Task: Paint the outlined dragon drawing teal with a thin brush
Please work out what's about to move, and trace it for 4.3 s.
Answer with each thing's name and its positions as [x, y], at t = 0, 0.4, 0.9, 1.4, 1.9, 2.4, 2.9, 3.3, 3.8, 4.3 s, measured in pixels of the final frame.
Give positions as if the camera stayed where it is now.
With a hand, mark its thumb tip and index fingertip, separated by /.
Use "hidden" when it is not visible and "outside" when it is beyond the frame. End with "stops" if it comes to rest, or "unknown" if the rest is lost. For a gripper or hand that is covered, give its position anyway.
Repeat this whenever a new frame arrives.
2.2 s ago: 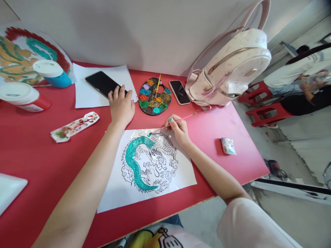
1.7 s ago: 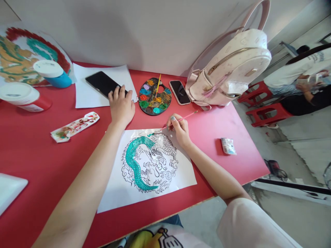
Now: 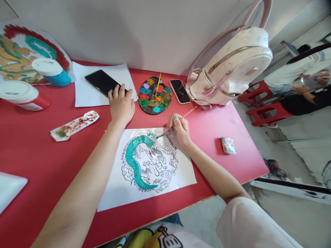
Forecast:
thin pink paintbrush: [176, 123] [174, 122] [179, 116] [175, 115] [180, 118] [177, 121] stops
right hand: [174, 115]/[170, 128] [173, 115]/[169, 128] [174, 110]/[168, 117] [172, 112]/[163, 114] [174, 113]/[172, 119] [172, 114]/[170, 125] stops

